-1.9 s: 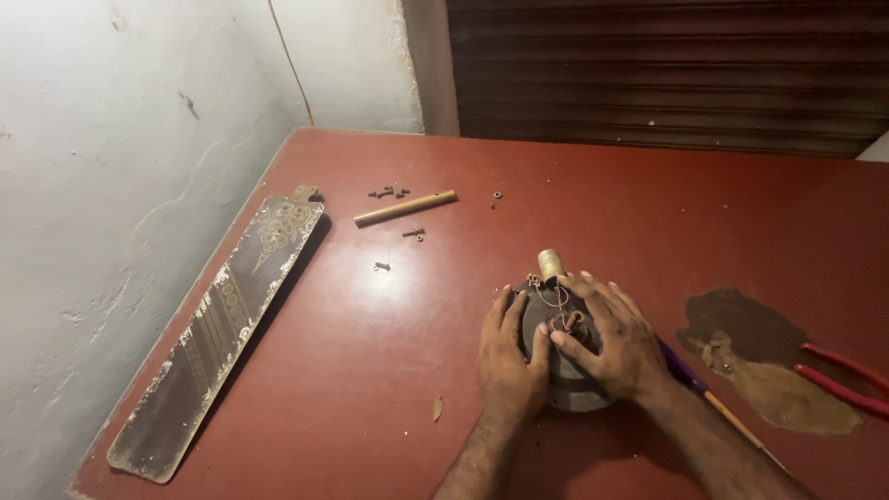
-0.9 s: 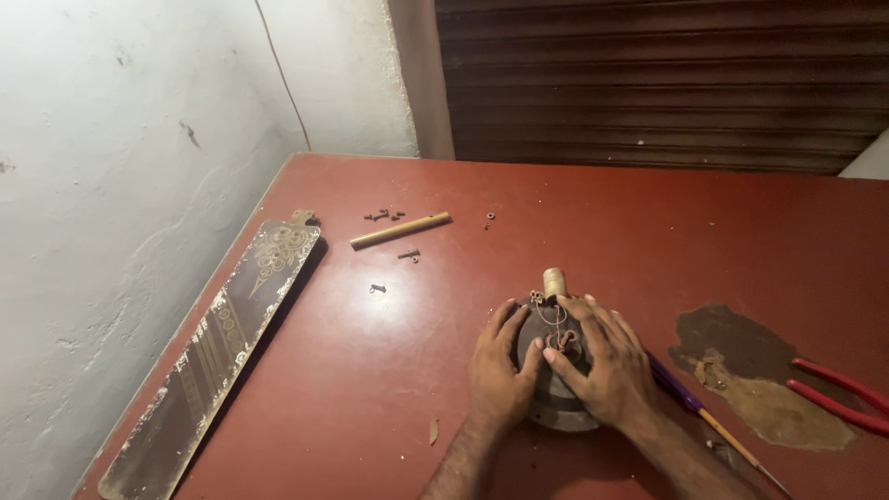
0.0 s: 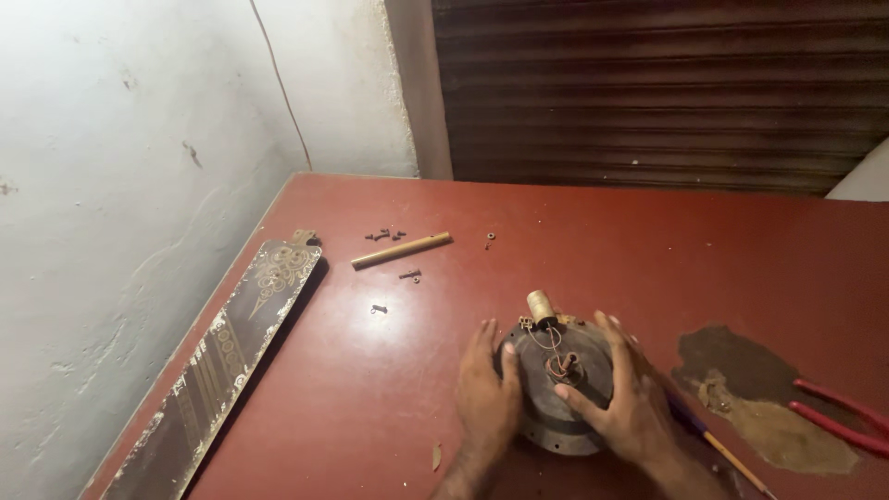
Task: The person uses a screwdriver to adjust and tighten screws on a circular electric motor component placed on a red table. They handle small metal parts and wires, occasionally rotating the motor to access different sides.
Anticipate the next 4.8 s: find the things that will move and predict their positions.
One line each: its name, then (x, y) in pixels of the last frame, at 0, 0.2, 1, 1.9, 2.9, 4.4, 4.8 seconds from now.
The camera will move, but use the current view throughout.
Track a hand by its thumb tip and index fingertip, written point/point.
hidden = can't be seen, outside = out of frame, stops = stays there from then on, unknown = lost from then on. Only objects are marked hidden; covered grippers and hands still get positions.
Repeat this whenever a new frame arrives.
left hand: (508, 345)/(489, 319) (506, 326)/(496, 305) (509, 330)/(516, 318) (494, 348)/(502, 333) (492, 313)/(519, 333) (488, 374)/(501, 351) (487, 383)/(498, 344)
right hand: (559, 389)/(606, 314) (559, 394)/(619, 330) (552, 378)/(596, 323) (552, 386)/(579, 313) (546, 376)/(594, 322) (555, 387)/(557, 317) (500, 354)/(506, 326)

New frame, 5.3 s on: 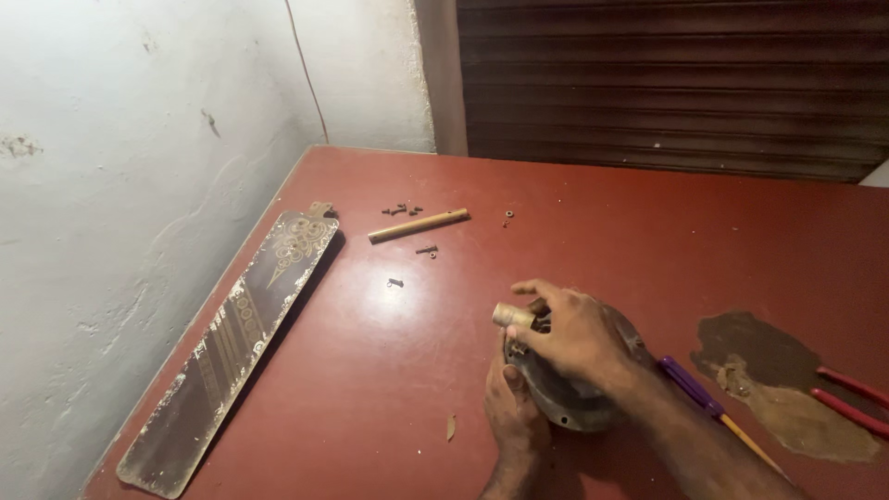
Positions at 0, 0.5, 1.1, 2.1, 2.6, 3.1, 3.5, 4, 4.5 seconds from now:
left hand: (508, 368)/(505, 322) (511, 364)/(510, 325) (514, 360)/(508, 325) (506, 326)/(504, 310) (513, 329)/(516, 312) (510, 339)/(509, 319) (511, 343)/(506, 325) (516, 327)/(508, 323) (516, 335)/(507, 326)
right hand: (506, 328)/(518, 293) (570, 301)/(590, 265) (599, 327)/(602, 320) (615, 346)/(648, 314) (594, 350)/(624, 319) (594, 344)/(613, 304) (595, 345)/(619, 300) (582, 355)/(633, 318) (580, 357)/(619, 312)

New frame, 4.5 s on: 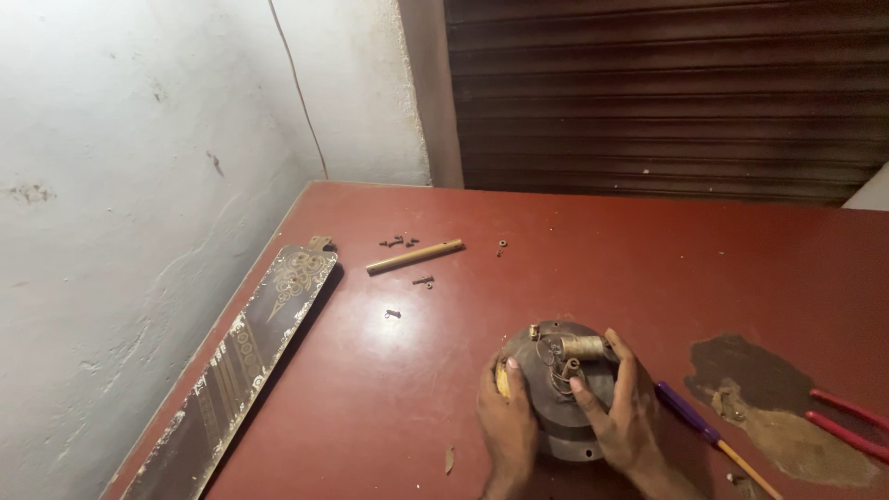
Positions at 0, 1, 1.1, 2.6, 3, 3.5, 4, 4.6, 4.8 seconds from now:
purple-handled screwdriver: (717, 442) (717, 442) (717, 442) (696, 422) (710, 341) (578, 313) (511, 332) (502, 341) (503, 341)
left hand: (512, 360)/(504, 351) (545, 364)/(501, 347) (547, 365)/(504, 344) (533, 393)/(491, 361) (547, 424)/(483, 367) (540, 410)/(485, 363) (513, 388)/(487, 363) stops
right hand: (576, 381)/(613, 335) (563, 398)/(615, 341) (557, 397)/(612, 339) (666, 408)/(684, 394) (700, 347)/(718, 329) (628, 274)/(644, 238) (557, 307)/(545, 277) (552, 313)/(537, 287) (554, 313)/(538, 289)

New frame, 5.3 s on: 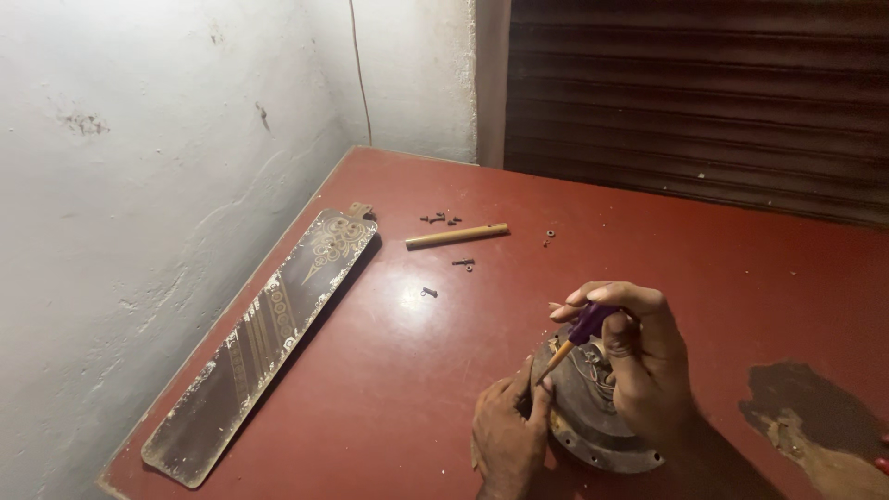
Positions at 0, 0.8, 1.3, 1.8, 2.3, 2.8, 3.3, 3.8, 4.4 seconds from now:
left hand: (547, 383)/(531, 358) (548, 387)/(529, 355) (535, 384)/(529, 358) (585, 425)/(521, 360) (611, 458)/(525, 359) (628, 452)/(516, 382) (631, 444)/(521, 369) stops
right hand: (611, 321)/(592, 301) (611, 314)/(595, 311) (617, 297)/(595, 291) (619, 298)/(593, 301) (610, 283)/(593, 304) (608, 284)/(583, 298) (590, 271)/(583, 309) (579, 269)/(589, 309) (577, 271)/(594, 310)

